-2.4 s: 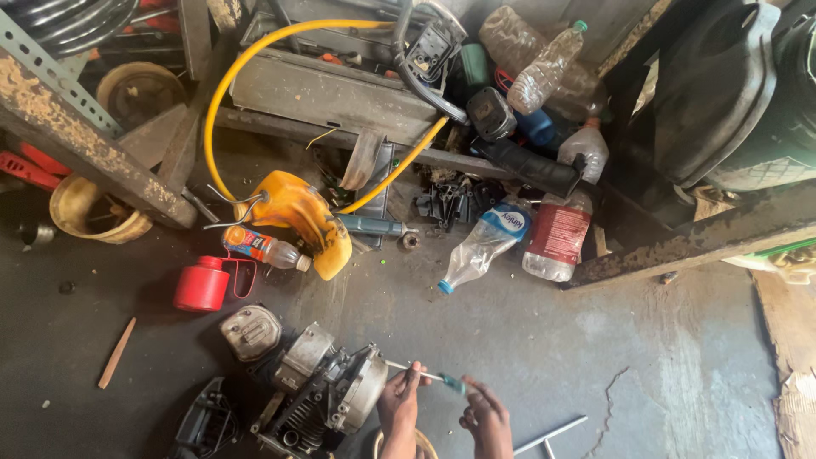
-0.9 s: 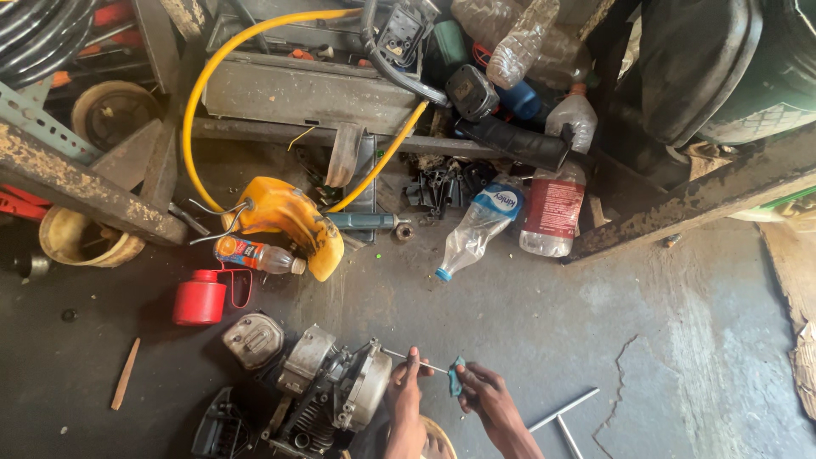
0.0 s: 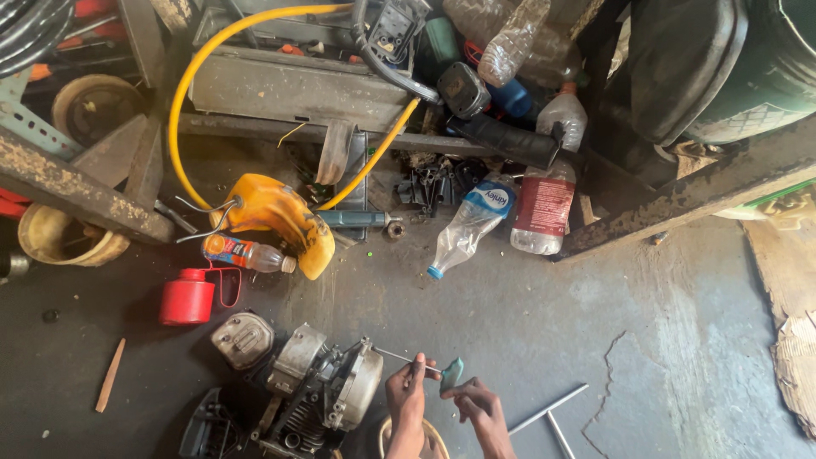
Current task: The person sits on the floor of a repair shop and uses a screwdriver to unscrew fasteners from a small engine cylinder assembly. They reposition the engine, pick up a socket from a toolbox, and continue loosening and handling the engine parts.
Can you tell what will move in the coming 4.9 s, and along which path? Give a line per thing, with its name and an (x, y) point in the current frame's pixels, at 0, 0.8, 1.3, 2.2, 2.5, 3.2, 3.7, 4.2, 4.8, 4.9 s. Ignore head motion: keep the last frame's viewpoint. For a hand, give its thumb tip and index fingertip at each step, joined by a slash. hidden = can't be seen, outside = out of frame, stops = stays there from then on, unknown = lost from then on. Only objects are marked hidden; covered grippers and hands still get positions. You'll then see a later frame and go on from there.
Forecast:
left hand: (419, 355)/(433, 365) (411, 353)/(430, 368) (411, 353)/(429, 371) (410, 353)/(426, 368) (408, 352)/(425, 368) (408, 351)/(426, 366) (414, 356)/(415, 362) (410, 364)/(404, 367) (412, 361)/(411, 366) (412, 362)/(412, 367)
right hand: (460, 400)/(447, 398) (467, 387)/(443, 394) (467, 382)/(454, 377) (455, 407)/(444, 404) (476, 369)/(448, 386) (472, 385)/(451, 399) (471, 387)/(470, 368) (473, 380)/(467, 370) (430, 373)/(421, 375) (428, 376)/(420, 377)

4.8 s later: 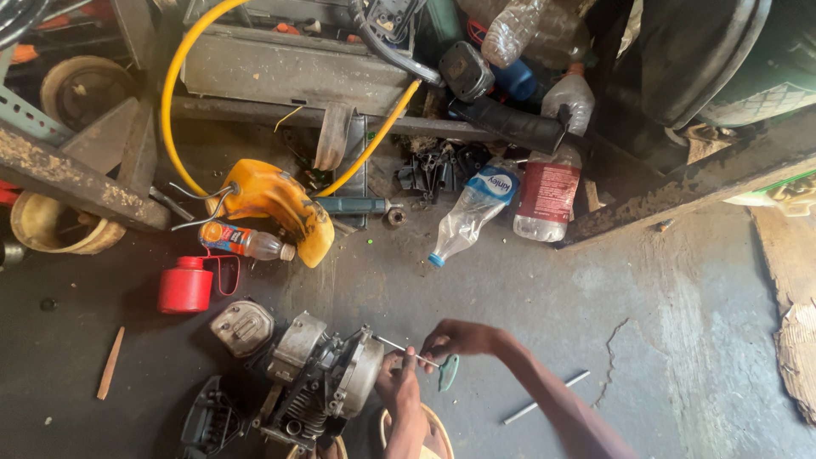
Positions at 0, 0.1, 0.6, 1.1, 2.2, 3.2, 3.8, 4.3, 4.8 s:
teal T-handle screwdriver: (427, 362) (426, 363) (429, 360) (428, 361) (431, 365) (435, 364) (434, 369) (442, 372) (450, 335)
left hand: (413, 348)/(412, 353) (413, 350)/(413, 354) (412, 350)/(402, 352) (409, 351)/(407, 348) (403, 352)/(401, 350) (406, 354)/(401, 352) (403, 355)/(396, 352) (398, 357)/(397, 348) (397, 354)/(393, 343)
right hand: (431, 360)/(422, 362) (429, 363)/(421, 364) (429, 367)/(431, 353) (430, 366)/(425, 363) (429, 358)/(418, 363) (423, 373)/(428, 355) (424, 369)/(423, 357) (392, 339)/(384, 338) (385, 339)/(386, 334)

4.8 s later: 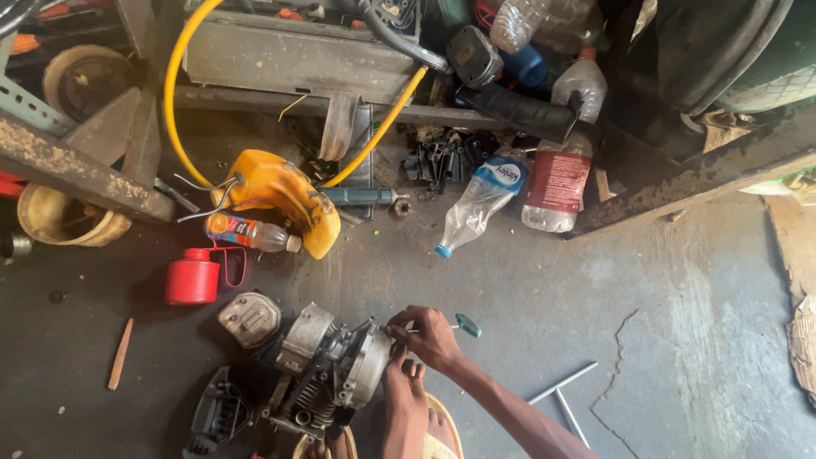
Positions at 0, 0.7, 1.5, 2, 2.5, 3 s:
teal T-handle screwdriver: (456, 326) (459, 330) (454, 329) (451, 329) (456, 333) (487, 409)
left hand: (403, 344)/(399, 334) (406, 348)/(410, 345) (401, 352)/(413, 351) (401, 353)/(416, 353) (400, 351)/(415, 351) (414, 346)/(432, 353)
right hand: (392, 330)/(392, 325) (394, 331)/(391, 331) (390, 330)/(392, 332) (392, 330)/(393, 330) (401, 333)/(401, 334) (465, 349)/(471, 346)

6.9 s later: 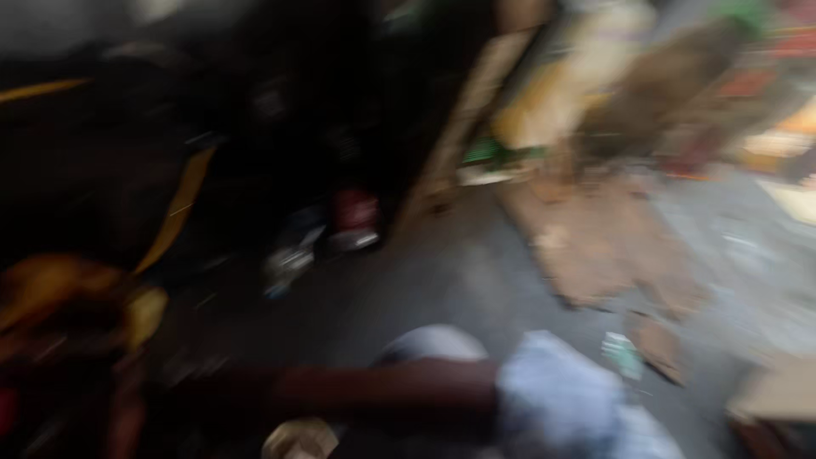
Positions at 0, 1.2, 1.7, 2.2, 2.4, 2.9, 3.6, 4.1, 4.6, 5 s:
teal T-handle screwdriver: hidden (265, 353) (272, 357) (279, 363) (285, 364) (280, 369) (279, 366) (255, 372) (264, 364) (270, 357)
left hand: (140, 357)/(115, 372) (198, 320)/(175, 354) (224, 315)/(182, 348) (239, 309)/(200, 337) (244, 309)/(204, 339) (240, 310)/(198, 343) (243, 308)/(203, 342) (276, 314)/(235, 327) (269, 300)/(225, 304) (264, 300)/(228, 309)
right hand: (252, 402)/(222, 388) (270, 349)/(268, 345) (281, 358)/(287, 356) (305, 359)/(301, 360) (311, 357)/(303, 357) (307, 353)/(293, 360) (306, 349)/(292, 356) (247, 380)/(238, 364) (219, 369)/(238, 345) (254, 358)/(266, 348)

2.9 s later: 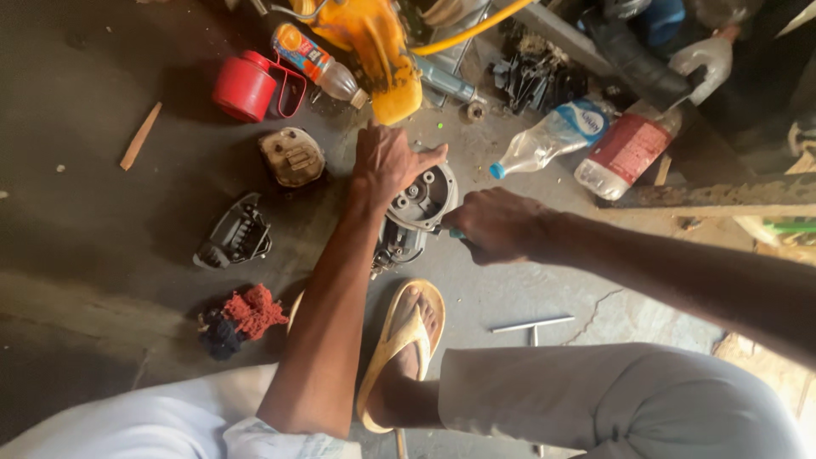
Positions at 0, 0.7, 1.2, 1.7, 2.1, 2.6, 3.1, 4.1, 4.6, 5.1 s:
teal T-handle screwdriver: (450, 232) (454, 231) (449, 226) (457, 224) (463, 223) (456, 223) (453, 227) hidden hidden (436, 187)
small metal engine assembly: (411, 209) (407, 203) (408, 201) (403, 198) (402, 195) (405, 200) (419, 200) hidden hidden (394, 205)
left hand: (447, 151)/(397, 147) (449, 151)/(398, 149) (467, 179)/(425, 158) (468, 161)/(431, 131) (462, 156)/(429, 136) (459, 155)/(429, 151) (448, 163)/(420, 161) unknown
right hand: (480, 241)/(464, 235) (485, 239)/(468, 232) (439, 227)/(441, 207) (428, 199)/(455, 193) (452, 212)/(468, 214) (459, 228)/(454, 206) (453, 228)/(453, 224) unknown

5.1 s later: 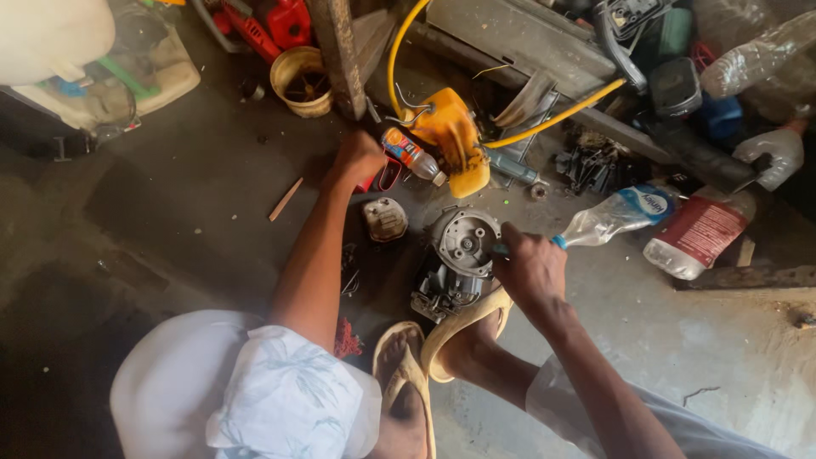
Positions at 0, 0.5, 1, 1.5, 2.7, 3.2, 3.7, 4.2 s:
teal T-handle screwdriver: (497, 251) (501, 248) (494, 245) (500, 233) hidden hidden hidden (515, 266)
left hand: (383, 162)/(377, 161) (349, 253)/(347, 252) (328, 264)/(325, 265) (553, 164)/(549, 179) (595, 252)/(609, 231) (575, 210)/(577, 217) (523, 193)/(516, 188) (515, 195)/(519, 206)
right hand: (492, 252)/(500, 249) (500, 247)/(508, 244) (479, 239)/(497, 240) (514, 225)/(529, 193) (590, 228)/(594, 202) (554, 201)/(553, 172) (487, 183)/(489, 175) (529, 199)/(536, 195)

